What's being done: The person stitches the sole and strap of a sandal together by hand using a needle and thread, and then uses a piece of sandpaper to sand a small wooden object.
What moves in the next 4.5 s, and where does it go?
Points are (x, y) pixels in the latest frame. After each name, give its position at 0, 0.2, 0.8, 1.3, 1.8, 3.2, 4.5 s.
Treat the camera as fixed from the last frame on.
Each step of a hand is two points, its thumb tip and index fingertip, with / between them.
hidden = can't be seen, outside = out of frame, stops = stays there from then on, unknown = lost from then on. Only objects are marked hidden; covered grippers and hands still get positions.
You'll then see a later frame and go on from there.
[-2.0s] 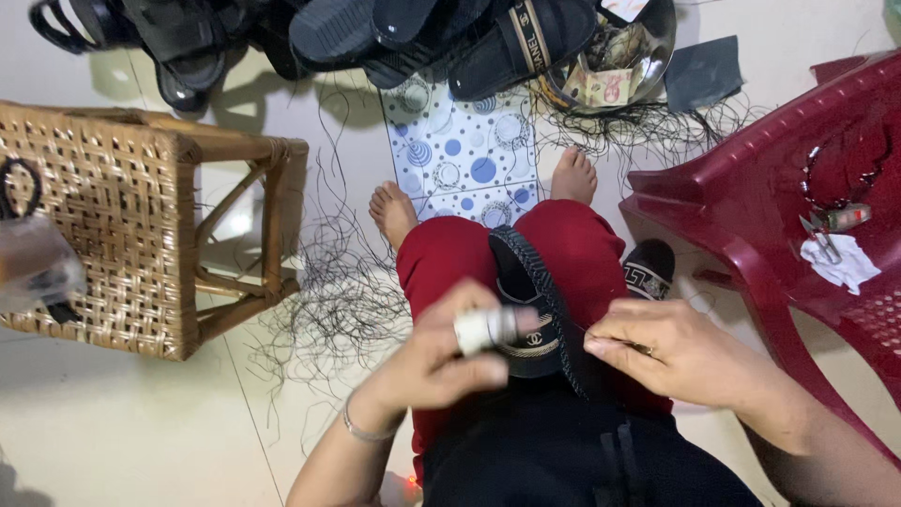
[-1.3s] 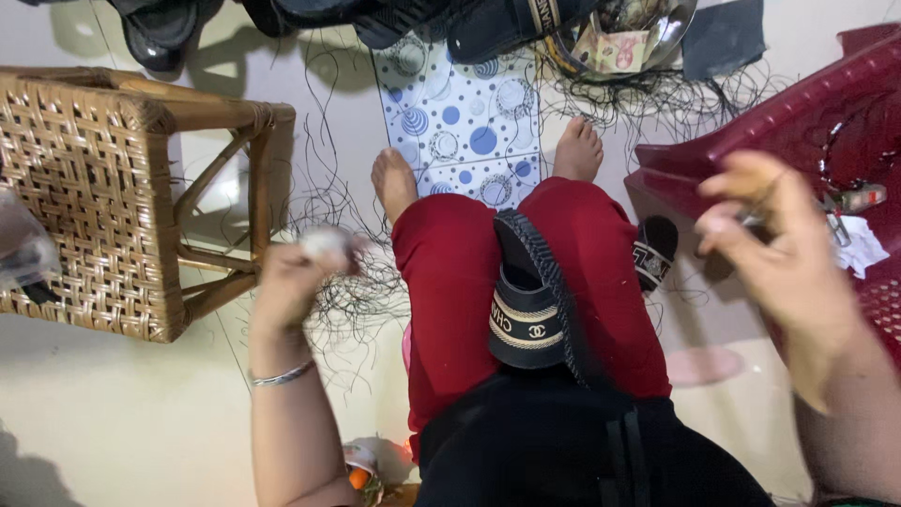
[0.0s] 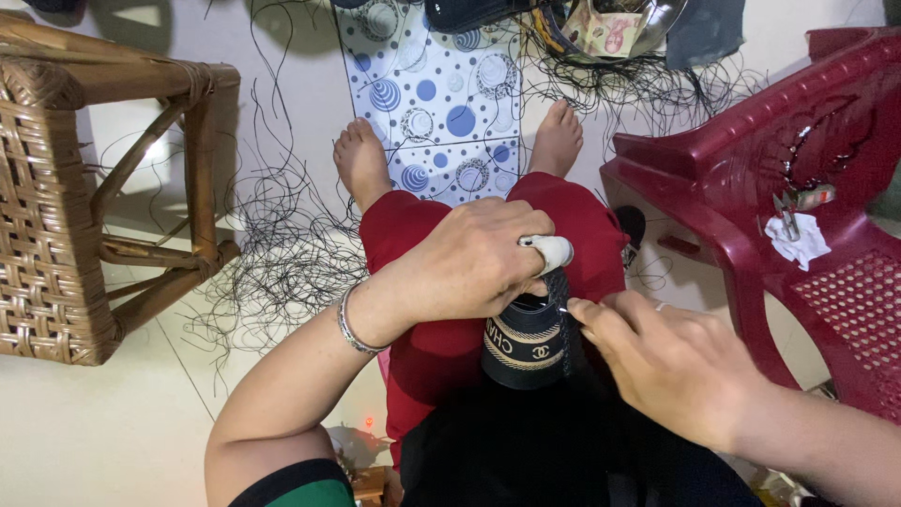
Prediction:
black Chanel slide sandal: (529, 335) (530, 330) (538, 322) (539, 331) (549, 325) (549, 325) (539, 337)
wooden-handled stitching awl: (588, 318) (580, 306) (599, 311) (632, 321) (702, 347) (656, 297) (606, 317)
left hand: (555, 289)/(523, 268) (559, 287)/(529, 263) (525, 318)/(525, 315) (525, 313)/(519, 306) (494, 280)/(503, 253) (333, 82)/(373, 84) (532, 311)/(513, 310)
right hand: (605, 334)/(583, 308) (576, 322)/(575, 301) (594, 327)/(591, 293) (624, 344)/(592, 310) (659, 375)/(655, 384) (645, 289)/(636, 325) (588, 331)/(580, 302)

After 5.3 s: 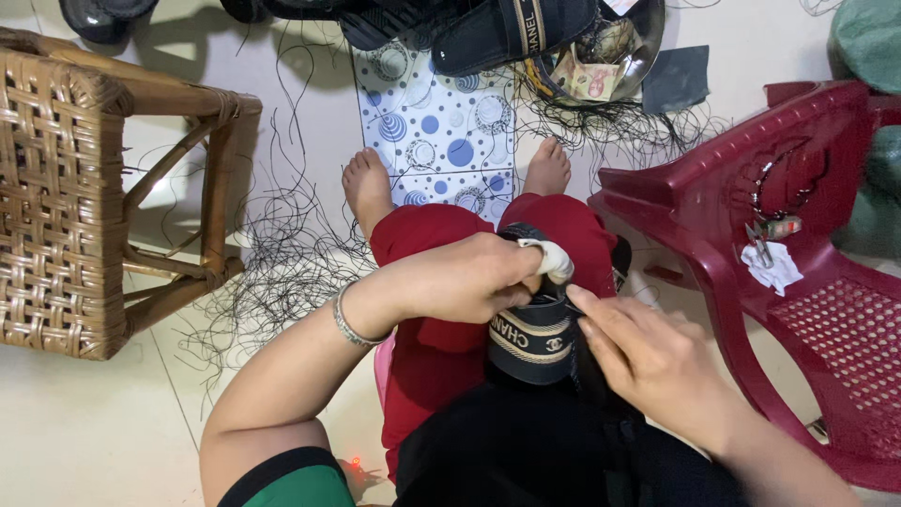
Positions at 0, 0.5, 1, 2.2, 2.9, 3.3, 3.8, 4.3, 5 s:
black Chanel slide sandal: (535, 324) (536, 321) (536, 321) (536, 321) (536, 321) (554, 326) (609, 425) (570, 324) (548, 370)
wooden-handled stitching awl: (598, 313) (659, 339) (657, 343) (668, 331) (723, 306) (615, 384) (698, 427) (614, 394) (646, 360)
black stitching thread: hidden hidden (500, 297) hidden hidden hidden hidden hidden (595, 373)
left hand: (518, 294)/(520, 292) (505, 278)/(518, 241) (488, 291)/(492, 258) (531, 358)/(543, 291) (412, 302)/(427, 285) (310, 326)/(320, 306) (320, 374)/(328, 354) (332, 392)/(338, 372) (500, 322)/(506, 297)
right hand: (594, 328)/(575, 295) (621, 330)/(625, 317) (610, 320)/(602, 309) (602, 334)/(588, 323) (665, 284)/(647, 289) (568, 376)/(586, 301) (662, 421)/(622, 363) (569, 378)/(609, 318) (638, 366)/(619, 340)

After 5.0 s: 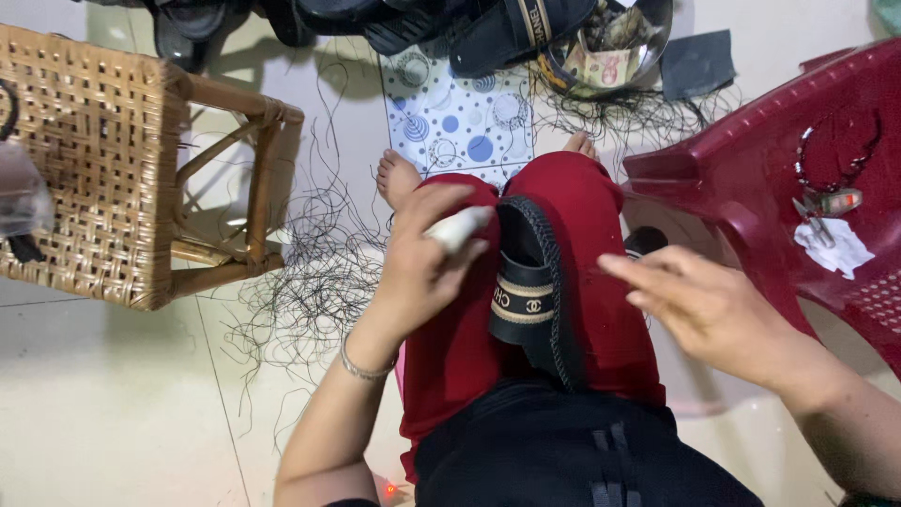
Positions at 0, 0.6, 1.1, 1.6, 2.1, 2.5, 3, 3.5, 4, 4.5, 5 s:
black Chanel slide sandal: (531, 289) (528, 275) (522, 266) (550, 276) (597, 255) stops
wooden-handled stitching awl: (636, 276) (615, 268) (574, 263) (606, 258) (642, 277) (647, 277) (679, 266) stops
left hand: (481, 242)/(483, 211) (536, 236)/(512, 209) (538, 220)/(513, 201) (488, 259)/(493, 228) (441, 251)/(438, 225) (514, 274)/(491, 277) (544, 264)/(498, 207) (585, 313)/(556, 238) (531, 268)/(540, 219) (521, 246)/(540, 220) (503, 241)/(530, 202)
right hand: (639, 301)/(609, 262) (622, 289)/(567, 260) (566, 282)/(568, 257) (612, 263)/(611, 230) (610, 278)/(608, 274) (619, 283)/(620, 283) (576, 313)/(576, 292) (575, 302)/(573, 290) (564, 304)/(561, 294) (547, 282)/(556, 295) (525, 266)/(536, 275)

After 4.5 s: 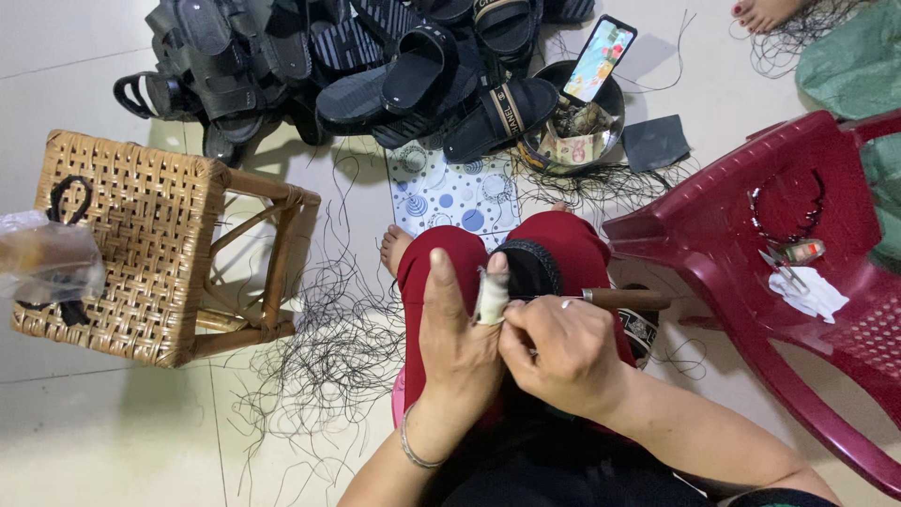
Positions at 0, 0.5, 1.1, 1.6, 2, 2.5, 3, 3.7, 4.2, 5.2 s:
black Chanel slide sandal: (529, 273) (529, 273) (529, 273) (529, 273) (529, 273) (529, 273) (529, 273) (531, 315) (533, 306) (532, 316)
wooden-handled stitching awl: (619, 299) (619, 299) (619, 299) (619, 299) (619, 299) (619, 299) (619, 299) (585, 291) (590, 294) (643, 297)
left hand: (490, 283)/(498, 257) (474, 279)/(489, 244) (478, 304)/(449, 248) (476, 391)/(431, 282) (494, 318)/(478, 253) (489, 235)/(511, 196) (515, 279)/(527, 207) (517, 290)/(499, 290) (522, 308)/(520, 298) (525, 324)/(541, 284)
right hand: (508, 307)/(516, 318) (490, 296)/(499, 303) (460, 304)/(482, 329) (450, 328)/(471, 353) (469, 321)/(489, 340) (505, 262)/(513, 276) (514, 279)/(520, 293) (573, 289)/(571, 280) (576, 304)/(570, 285) (647, 316)/(599, 284)

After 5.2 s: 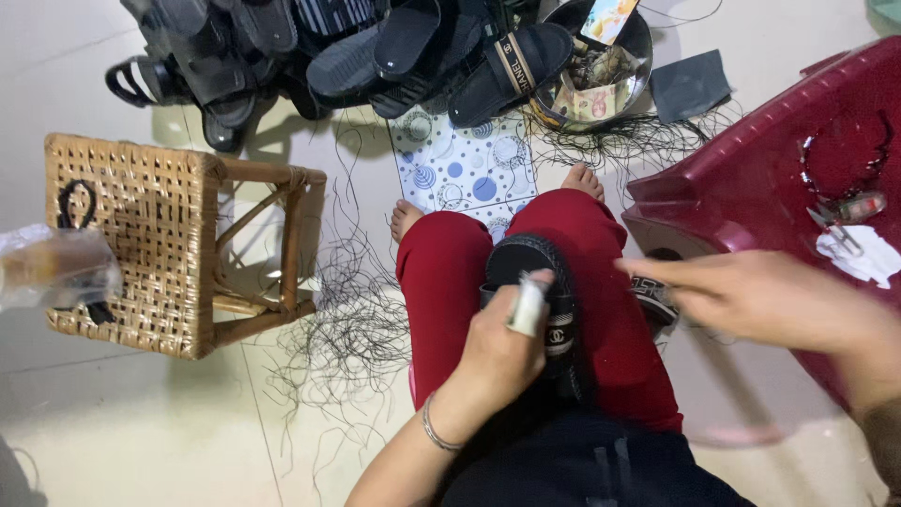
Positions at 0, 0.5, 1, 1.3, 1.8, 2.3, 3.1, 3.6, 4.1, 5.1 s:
black Chanel slide sandal: (541, 310) (535, 322) (520, 316) (520, 316) (520, 316) (520, 308) (514, 309) (526, 304) (510, 302) (510, 302)
wooden-handled stitching awl: (664, 284) (635, 290) (623, 310) (619, 308) (620, 284) (604, 284) (593, 287) (601, 312) (719, 221) (590, 246)
black stitching thread: hidden (576, 309) (560, 322) (556, 316) (558, 306) (547, 291) hidden hidden (459, 265) (451, 296)
left hand: (532, 320)/(548, 280) (519, 306)/(510, 277) (471, 308)/(466, 290) (486, 311)/(478, 286) (492, 297)/(482, 275) (500, 302)/(492, 275) (491, 311)/(479, 286) (495, 294)/(476, 302) (401, 260)/(413, 280) (440, 318)/(445, 283)
right hand: (668, 306)/(615, 271) (597, 291)/(604, 312) (573, 321)/(582, 332) (573, 311)/(577, 320) (580, 289)/(584, 298) (561, 282)/(556, 284) (570, 297)/(569, 297) (588, 290)/(582, 281) (681, 208)/(685, 182) (569, 278)/(556, 238)

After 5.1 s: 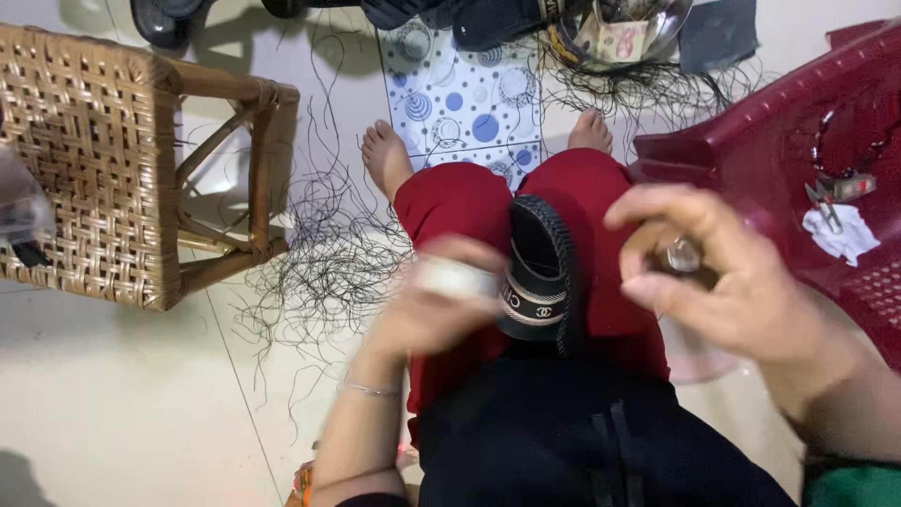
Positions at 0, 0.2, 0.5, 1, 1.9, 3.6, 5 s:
black Chanel slide sandal: (539, 276) (539, 276) (539, 276) (530, 281) (544, 269) (547, 311) (504, 372)
wooden-handled stitching awl: (679, 255) (655, 269) (631, 271) (601, 267) (615, 273) hidden (620, 358)
black stitching thread: (462, 259) (457, 261) (501, 261) (528, 262) (554, 279) hidden hidden
left hand: (472, 300)/(475, 259) (311, 236)/(319, 241) (496, 230)/(496, 187) (553, 239)/(547, 202) (543, 301)/(549, 286) (592, 348)/(579, 340) (523, 354)/(485, 304)
right hand: (637, 279)/(628, 233) (655, 292)/(624, 237) (625, 285)/(581, 269) (596, 275)/(578, 261) (590, 277)/(584, 251) outside (603, 356)/(581, 339)

